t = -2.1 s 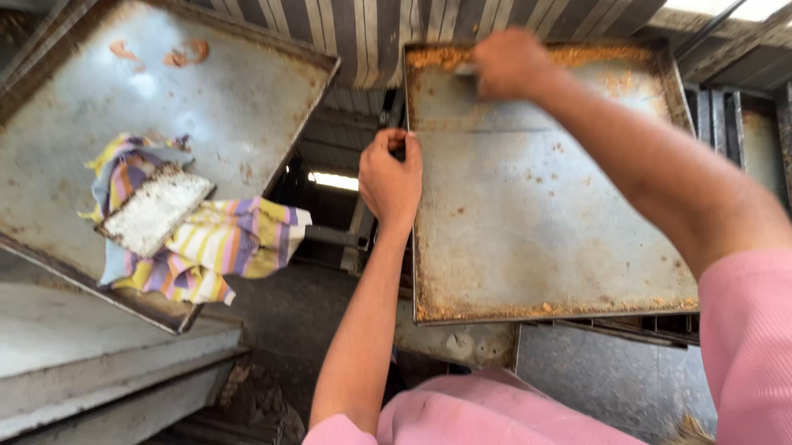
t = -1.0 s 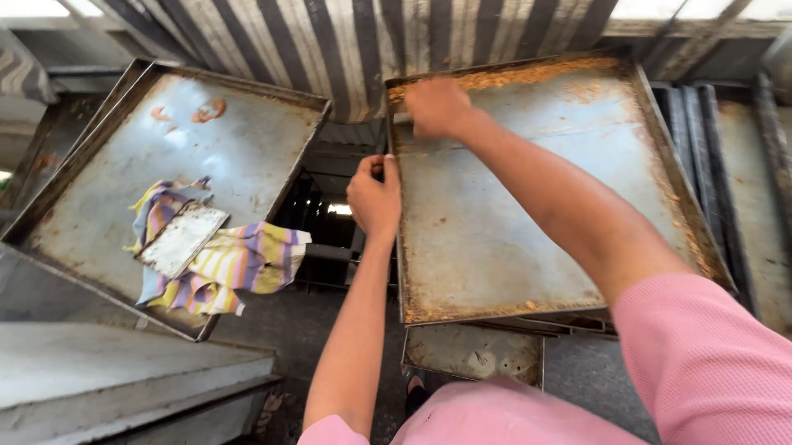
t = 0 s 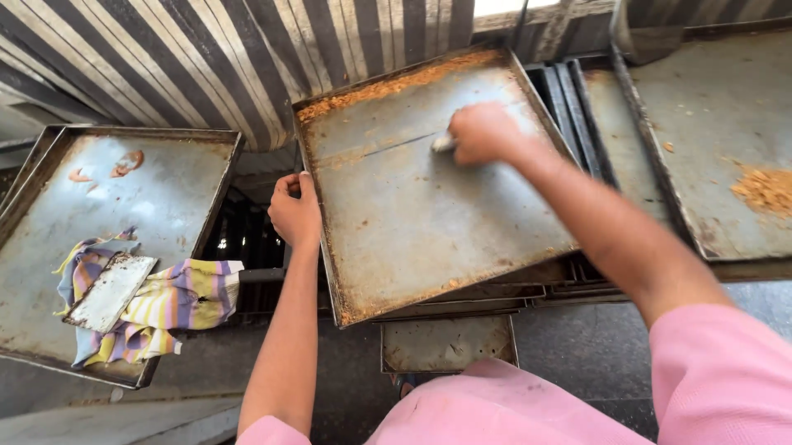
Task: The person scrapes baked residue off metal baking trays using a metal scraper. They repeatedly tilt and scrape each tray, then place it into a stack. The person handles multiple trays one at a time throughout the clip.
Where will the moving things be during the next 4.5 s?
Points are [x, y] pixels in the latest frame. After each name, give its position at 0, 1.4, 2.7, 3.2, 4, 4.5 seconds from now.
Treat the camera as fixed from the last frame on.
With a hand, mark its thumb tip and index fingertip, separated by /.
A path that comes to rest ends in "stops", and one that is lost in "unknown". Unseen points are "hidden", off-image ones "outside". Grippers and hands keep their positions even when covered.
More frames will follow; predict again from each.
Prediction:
metal scraper: [445, 145] [523, 71] [648, 237] outside outside outside
metal baking tray with a seam line: [433, 183] [433, 200] [427, 213] [747, 127] outside outside
left hand: [304, 175]/[303, 183] [307, 180]/[305, 187] [325, 222]/[305, 225] [591, 136]/[569, 84] outside outside
right hand: [467, 155]/[467, 146] [521, 91]/[537, 68] [658, 223]/[660, 210] outside outside outside

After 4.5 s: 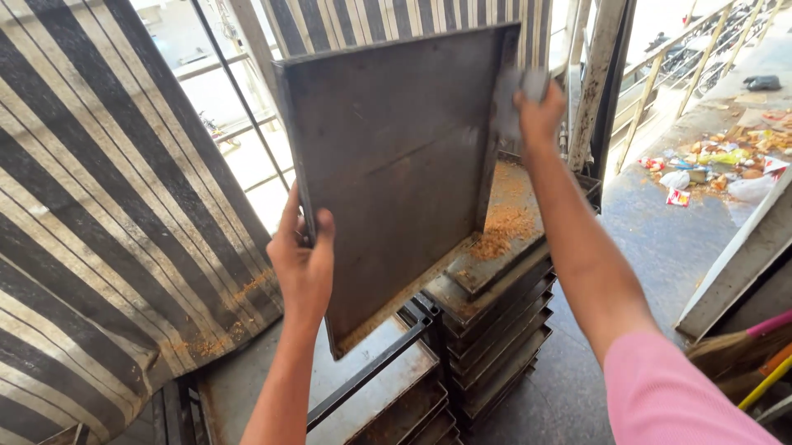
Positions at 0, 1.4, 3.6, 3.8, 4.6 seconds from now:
metal scraper: [517, 96] [372, 40] [435, 236] [403, 274] [460, 105]
metal baking tray with a seam line: [402, 173] [373, 190] hidden [286, 279] [338, 230]
left hand: [328, 210]/[303, 182] [353, 190]/[304, 145] unknown
right hand: [517, 95]/[529, 77] [357, 42]/[369, 28] [422, 235]/[431, 224] [400, 282]/[404, 277] [471, 117]/[472, 113]

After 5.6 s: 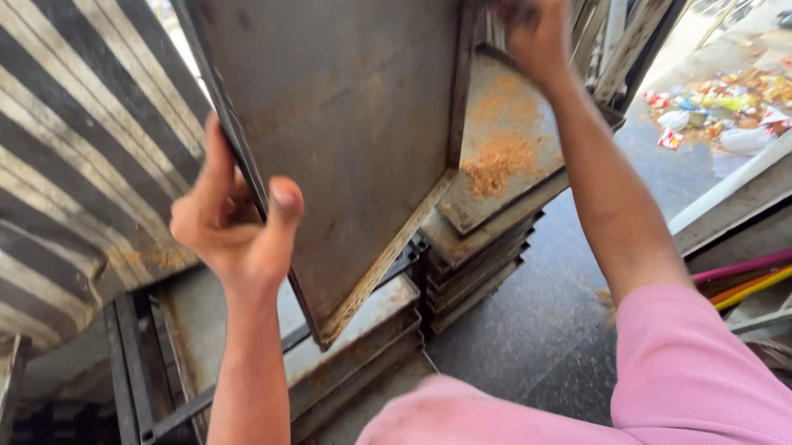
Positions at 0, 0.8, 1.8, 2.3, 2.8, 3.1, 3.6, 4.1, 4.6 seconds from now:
metal scraper: [510, 15] [431, 205] [436, 240] [384, 261] [403, 239] [581, 150] [524, 86] [601, 78] [437, 342]
metal baking tray with a seam line: [346, 105] [321, 216] hidden hidden hidden [357, 148] [416, 70] [449, 167] outside
left hand: [290, 175]/[217, 107] [222, 187]/[208, 224] unknown
right hand: [514, 24]/[513, 18] [419, 208]/[415, 191] [413, 253]/[412, 213] [378, 271]/[378, 269] [402, 247]/[405, 245] [553, 169]/[579, 165] [513, 91]/[520, 93] [577, 91]/[594, 80] [416, 348]/[414, 322]

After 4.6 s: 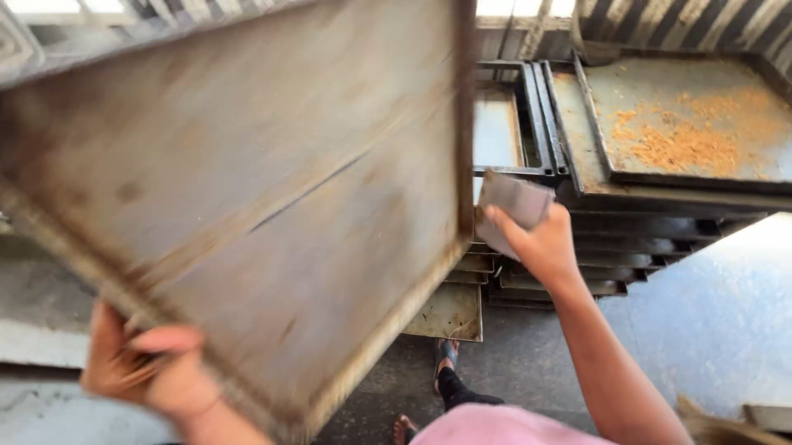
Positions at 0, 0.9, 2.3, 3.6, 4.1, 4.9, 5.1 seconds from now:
metal scraper: [512, 213] [584, 326] [505, 330] [535, 260] [437, 244] [311, 256] [306, 237]
metal baking tray with a seam line: [278, 192] [351, 362] hidden hidden hidden hidden hidden
metal baking tray with round residue marks: hidden hidden [387, 266] [365, 204] [366, 182] [348, 176] [329, 171]
left hand: [160, 305]/[129, 270] [285, 444]/[267, 426] [399, 286]/[392, 282] [265, 225]/[271, 224] [290, 185]/[291, 173] [272, 196]/[272, 189] [271, 193]/[271, 188]
right hand: [495, 199]/[506, 186] [567, 323]/[581, 301] [493, 329]/[499, 320] [518, 252]/[531, 237] [423, 241]/[427, 229] [331, 257]/[316, 247] [324, 235]/[303, 222]

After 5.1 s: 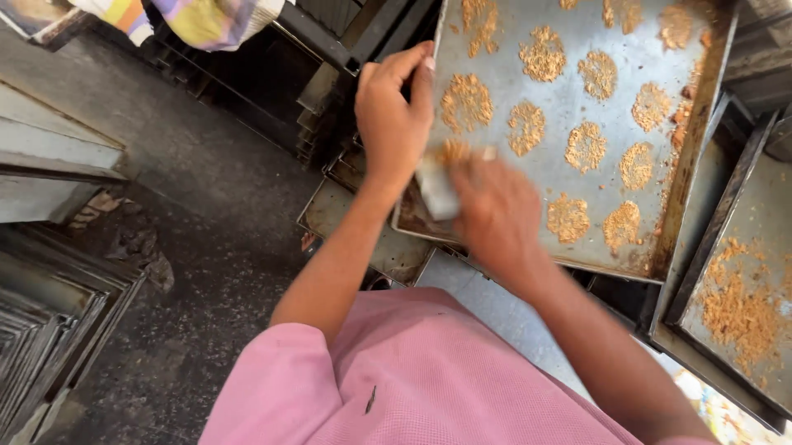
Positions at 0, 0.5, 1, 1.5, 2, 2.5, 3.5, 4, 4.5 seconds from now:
metal scraper: [442, 183] [459, 186] [508, 111] [545, 56] [524, 214] [525, 66] [597, 145] [649, 242] [659, 39]
metal baking tray with round residue marks: [567, 124] [543, 79] [562, 73] [583, 58] [588, 88] [586, 92] [592, 97] [604, 95] [588, 102]
left hand: [429, 61]/[430, 43] [421, 51]/[424, 18] [433, 53]/[436, 23] [470, 50]/[455, 16] [469, 58]/[463, 10] [472, 73]/[467, 21] [475, 91]/[473, 40] [486, 80]/[484, 30] [488, 86]/[488, 38]
right hand: [469, 197]/[454, 160] [470, 191]/[457, 150] outside [566, 88]/[567, 62] [542, 205]/[540, 177] [552, 72]/[562, 71] [623, 159]/[621, 132] [664, 242]/[653, 213] [682, 74]/[701, 65]

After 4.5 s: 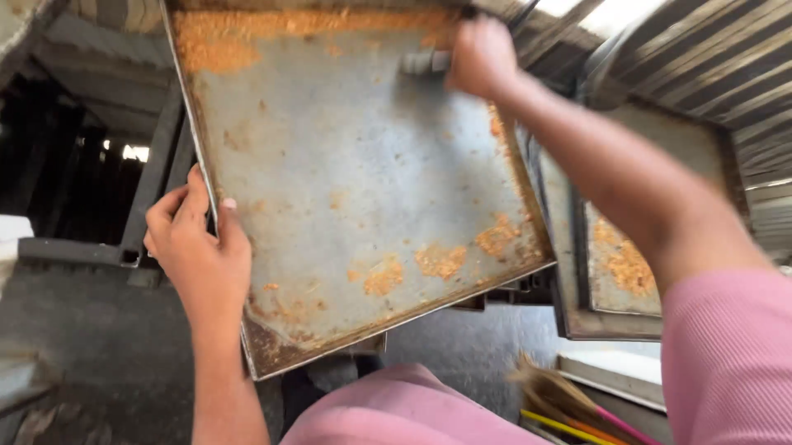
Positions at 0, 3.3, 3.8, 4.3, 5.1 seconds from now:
metal scraper: [428, 63] [390, 342] [345, 348] [316, 335] [294, 260]
metal baking tray with round residue marks: [353, 179] hidden hidden [410, 207] [408, 186]
right hand: [464, 84]/[473, 71] [396, 325]/[380, 326] [349, 330]/[332, 335] [341, 316]/[327, 320] [348, 256]/[338, 253]

